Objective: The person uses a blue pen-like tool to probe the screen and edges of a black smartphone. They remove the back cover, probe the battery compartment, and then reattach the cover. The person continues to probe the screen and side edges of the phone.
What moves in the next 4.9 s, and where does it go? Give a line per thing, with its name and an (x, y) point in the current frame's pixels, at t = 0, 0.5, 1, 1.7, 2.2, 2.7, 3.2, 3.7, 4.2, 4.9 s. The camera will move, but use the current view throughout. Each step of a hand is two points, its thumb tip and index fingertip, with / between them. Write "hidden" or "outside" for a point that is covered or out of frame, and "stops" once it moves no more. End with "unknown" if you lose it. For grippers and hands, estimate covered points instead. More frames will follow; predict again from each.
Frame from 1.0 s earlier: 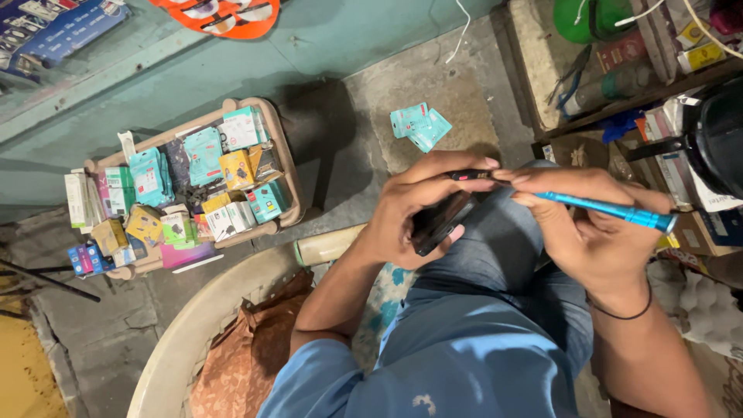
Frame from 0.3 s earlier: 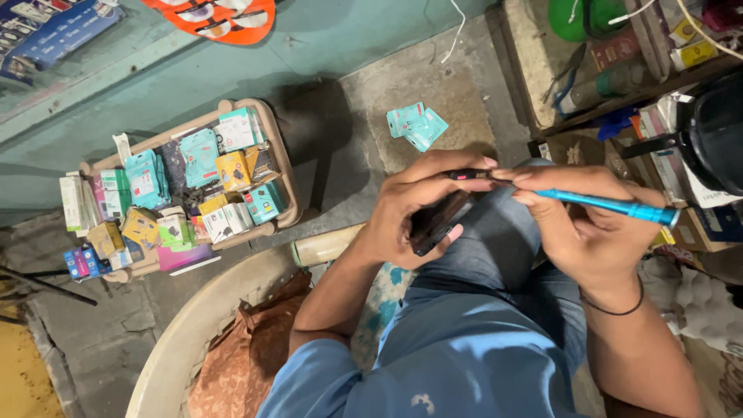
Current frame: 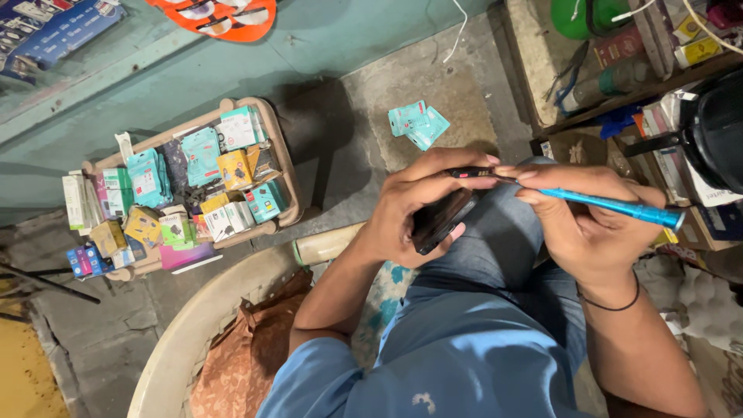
black smartphone: (447, 209) (451, 212) (451, 211) (451, 214) (452, 215) (451, 216) (451, 217) stops
blue pen-like tool: (597, 201) (603, 207) (594, 219) (603, 212) (608, 211) (605, 218) (596, 231) (607, 223) (601, 237) (609, 232)
right hand: (533, 180)/(537, 179) (535, 174)/(539, 175) (533, 183)/(534, 184) (540, 181)/(541, 181) (546, 177)/(544, 175) (544, 181)/(544, 177) (533, 194)/(536, 194) (542, 192)/(541, 192) (530, 202)/(533, 200) (536, 202)/(537, 198)

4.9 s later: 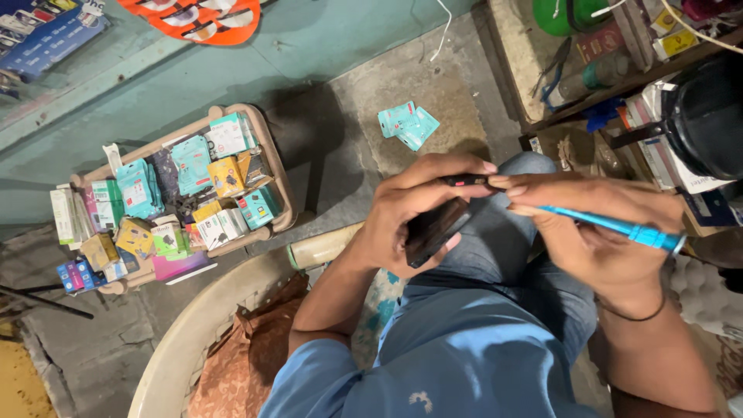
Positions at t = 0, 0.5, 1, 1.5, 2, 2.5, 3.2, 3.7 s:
blue pen-like tool: (598, 219) (606, 206) (605, 205) (602, 208) (602, 208) (602, 213) (611, 186) (615, 192)
right hand: (525, 192)/(526, 188) (535, 184)/(534, 176) (533, 181)/(532, 175) (531, 183)/(530, 177) (533, 181)/(532, 175) (535, 181)/(534, 179) (536, 185)/(545, 178) (527, 188)/(555, 176)

